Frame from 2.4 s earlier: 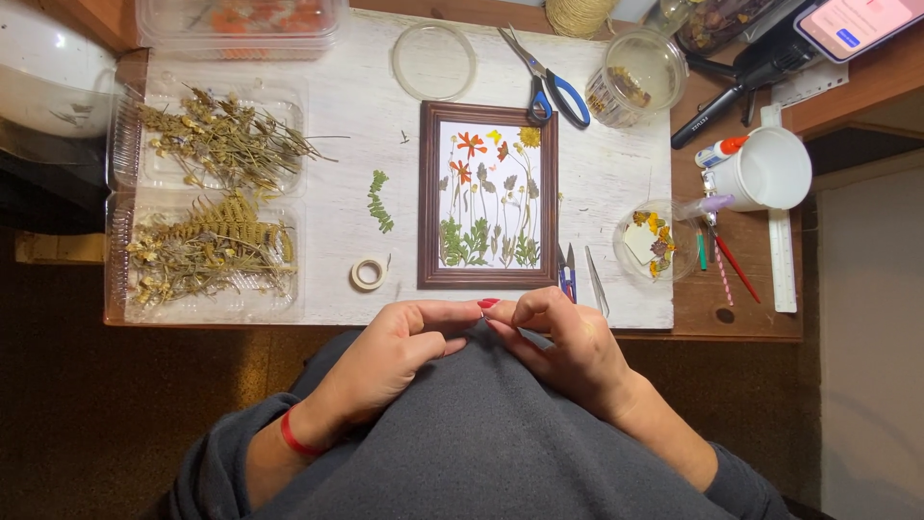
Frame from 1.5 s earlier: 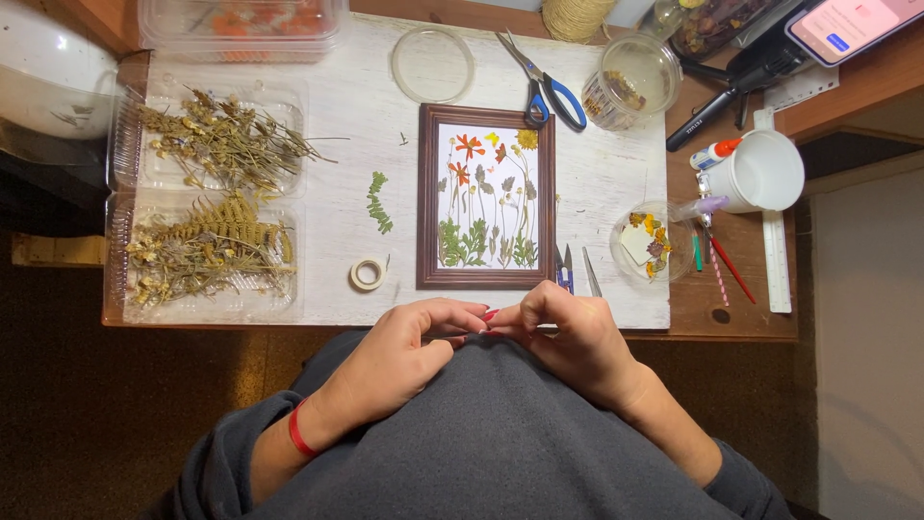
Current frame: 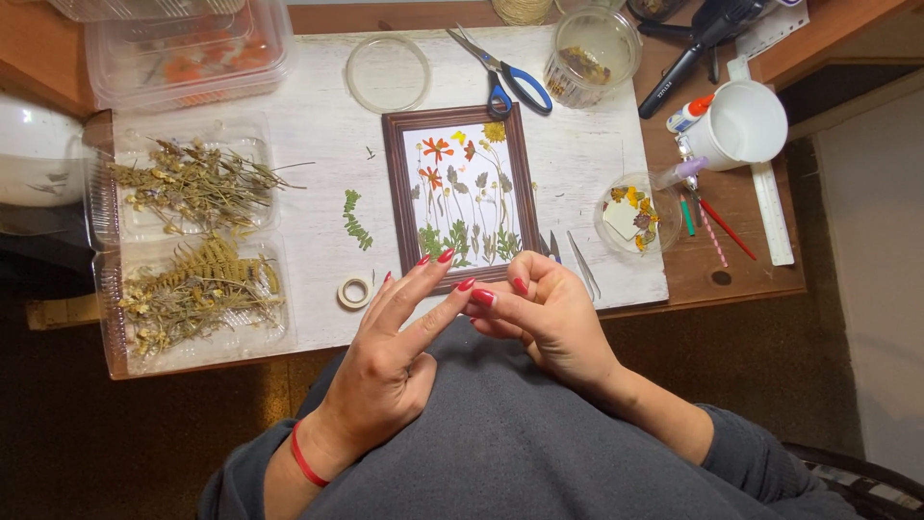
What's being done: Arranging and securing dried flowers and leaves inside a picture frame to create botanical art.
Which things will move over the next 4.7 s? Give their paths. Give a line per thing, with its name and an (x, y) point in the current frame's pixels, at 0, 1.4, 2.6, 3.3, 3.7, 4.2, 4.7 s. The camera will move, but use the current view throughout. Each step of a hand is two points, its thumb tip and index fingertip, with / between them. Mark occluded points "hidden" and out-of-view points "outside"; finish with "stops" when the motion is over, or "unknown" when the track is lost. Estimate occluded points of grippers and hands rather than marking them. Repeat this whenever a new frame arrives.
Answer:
metal tweezers: (583, 266) (583, 266) (583, 266) (583, 266) (585, 263) (582, 227) (550, 236)
left hand: (416, 352)/(469, 294) (396, 352)/(417, 270) (344, 334)/(364, 276) (406, 357)/(442, 278) (417, 355)/(446, 276) (430, 347)/(454, 266) (381, 332)/(457, 273)
right hand: (496, 287)/(521, 287) (461, 272)/(496, 270) (560, 277)/(562, 270) (593, 277)/(605, 265) (589, 280)/(605, 280) (586, 255)/(578, 249) (523, 260)/(518, 237)

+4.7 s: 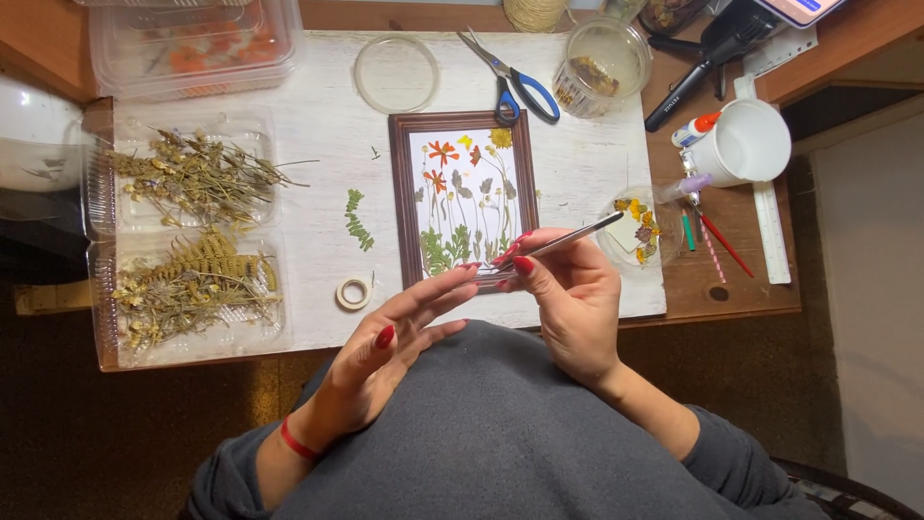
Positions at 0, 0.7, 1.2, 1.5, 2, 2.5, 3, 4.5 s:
metal tweezers: (559, 241) (548, 242) (552, 243) (552, 243) (561, 154) (503, 138) (466, 146) (452, 164)
left hand: (386, 328)/(461, 273) (394, 329)/(465, 272) (406, 330)/(466, 273) (415, 327)/(464, 265) (433, 272)/(434, 254) (471, 240)/(481, 234) (459, 236)/(462, 224) (467, 234)/(473, 220)
right hand: (528, 264)/(524, 241) (520, 262)/(514, 241) (523, 263)/(521, 251) (519, 267)/(519, 257) (556, 166)/(564, 143) (508, 153)/(501, 137) (474, 162)/(461, 153) (464, 178)/(456, 172)

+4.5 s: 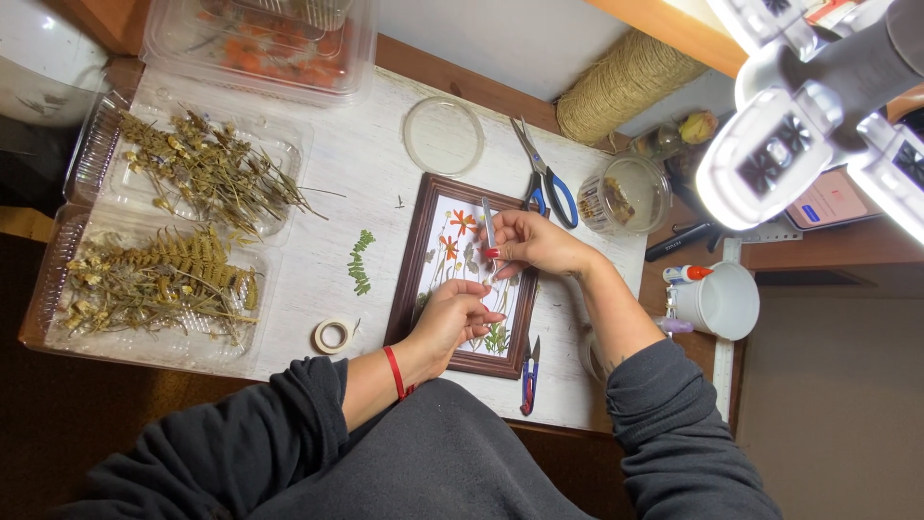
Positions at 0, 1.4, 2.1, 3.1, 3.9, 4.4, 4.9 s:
left hand: (480, 305)/(487, 292) (481, 300)/(481, 278) stops

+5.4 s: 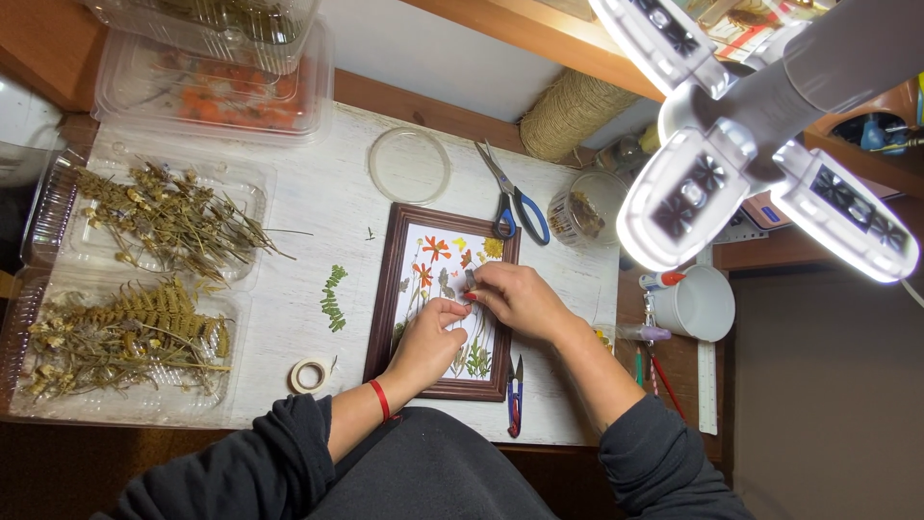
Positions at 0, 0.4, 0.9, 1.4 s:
metal tweezers: (471, 282) (478, 277) (506, 275) (492, 313)
left hand: (459, 333)/(461, 311) (460, 331)/(460, 311) (454, 325)/(459, 308) (434, 314)/(440, 296)
right hand: (475, 296)/(478, 285) (479, 291)/(483, 281) (499, 295)/(500, 288) (505, 325)/(500, 314)

